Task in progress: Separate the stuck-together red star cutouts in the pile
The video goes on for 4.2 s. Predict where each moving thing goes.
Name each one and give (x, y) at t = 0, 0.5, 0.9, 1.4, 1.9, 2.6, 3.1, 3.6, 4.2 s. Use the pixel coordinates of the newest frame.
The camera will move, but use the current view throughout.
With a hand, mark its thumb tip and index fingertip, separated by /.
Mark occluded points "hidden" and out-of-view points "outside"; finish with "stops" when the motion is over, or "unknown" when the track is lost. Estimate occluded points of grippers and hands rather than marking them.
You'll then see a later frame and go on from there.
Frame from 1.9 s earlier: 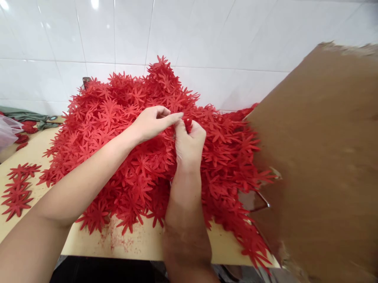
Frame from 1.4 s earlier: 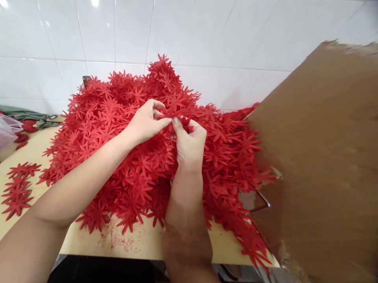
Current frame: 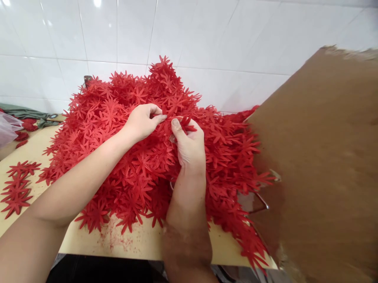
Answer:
left hand: (166, 118)/(159, 122) (165, 117)/(159, 124) (176, 117)/(170, 115) (163, 116)/(164, 111) (166, 116)/(167, 111) (173, 121)/(173, 112) (165, 120)/(160, 124) (169, 119)/(158, 127) (165, 114)/(155, 125)
right hand: (173, 120)/(173, 120) (167, 121)/(169, 121) (182, 115)/(177, 128) (183, 115)/(178, 114) (178, 117)/(175, 116) (178, 115)/(173, 125) (172, 119)/(171, 122) (172, 118)/(171, 124) (176, 117)/(174, 124)

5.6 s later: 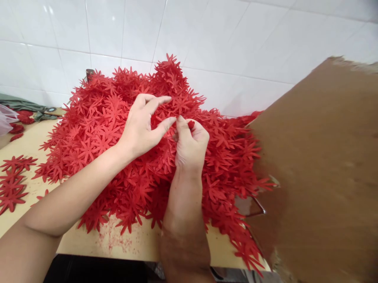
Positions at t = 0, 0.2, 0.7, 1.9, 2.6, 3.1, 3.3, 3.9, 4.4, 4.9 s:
stack of red star cutouts: (188, 125) (182, 124) (174, 126) (186, 126) (182, 120) (185, 119) (188, 118) (189, 122) (186, 121) (192, 121)
left hand: (174, 120)/(172, 104) (182, 122)/(175, 127) (160, 120)/(160, 120) (182, 127)/(179, 124) (162, 101)/(160, 108) (165, 106)/(165, 111) (184, 119)/(170, 124) (163, 105)/(161, 109) (176, 121)/(158, 125) (186, 122)/(163, 129)
right hand: (180, 115)/(179, 134) (177, 116)/(174, 132) (164, 124)/(164, 133) (177, 116)/(179, 128) (178, 120)/(177, 125) (184, 118)/(188, 125) (181, 120)/(187, 122) (193, 119)/(195, 122) (194, 116)/(182, 119) (194, 114)/(188, 123)

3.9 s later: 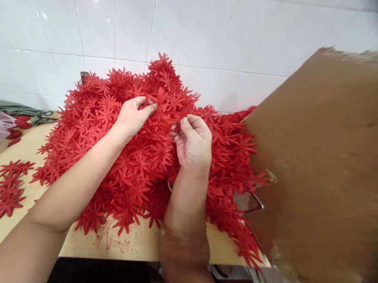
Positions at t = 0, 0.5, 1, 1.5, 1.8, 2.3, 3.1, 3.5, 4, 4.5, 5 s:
stack of red star cutouts: (181, 120) (176, 119) (183, 119) (185, 118) (177, 121) (172, 115) (167, 116) (174, 117) (178, 121) (168, 118) (176, 117)
left hand: (153, 105)/(152, 108) (168, 120)/(149, 124) (176, 121)/(154, 128) (156, 112)/(158, 104) (175, 116)/(166, 123) (167, 121)/(163, 126) (161, 119)/(165, 111) (170, 116)/(165, 115) (156, 113)/(156, 116) (162, 119)/(157, 127) (170, 117)/(154, 127)
right hand: (183, 118)/(186, 121) (183, 114)/(173, 117) (185, 112)/(180, 122) (184, 111)/(179, 130) (179, 114)/(173, 131) (180, 119)/(171, 115) (186, 117)/(187, 112) (169, 116)/(170, 128) (181, 113)/(175, 129) (164, 120)/(165, 122) (170, 117)/(172, 119)

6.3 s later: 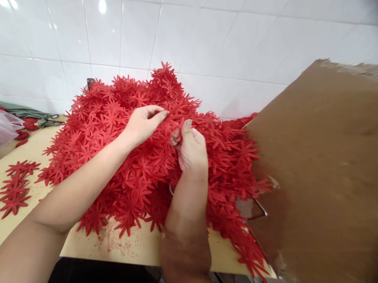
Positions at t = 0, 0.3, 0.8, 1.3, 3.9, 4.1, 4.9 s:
stack of red star cutouts: (18, 169) (18, 169) (18, 169) (18, 169) (20, 170) (16, 163) (61, 128)
left hand: (168, 113)/(168, 119) (162, 115)/(169, 119) (156, 127)/(158, 121) (154, 134)/(156, 136) (27, 163)/(24, 163) (17, 160)/(19, 160) (77, 109)/(79, 99)
right hand: (188, 119)/(178, 137) (181, 123)/(184, 119) (164, 133)/(169, 124) (161, 134)/(165, 126) unknown

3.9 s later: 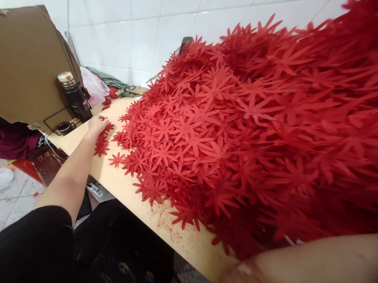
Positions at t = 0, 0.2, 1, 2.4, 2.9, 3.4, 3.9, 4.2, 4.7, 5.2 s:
stack of red star cutouts: (103, 123) (103, 117) (199, 64) hidden hidden hidden hidden hidden hidden hidden
left hand: (107, 120)/(105, 119) (102, 115)/(103, 116) (183, 57)/(191, 41) (249, 100)/(283, 83) (250, 97)/(277, 88) (260, 63)/(273, 69) (236, 60)/(241, 62) (236, 56)/(251, 66) (221, 76)/(248, 69) (209, 64)/(213, 90)

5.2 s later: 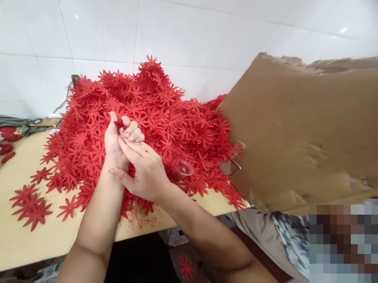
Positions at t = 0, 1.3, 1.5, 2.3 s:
left hand: (110, 112)/(122, 127) (101, 116)/(108, 100) (104, 106)/(133, 83) (98, 108)/(134, 85)
right hand: (112, 170)/(115, 143) (80, 134)/(95, 107) (113, 75)/(120, 74) (118, 98)/(126, 65)

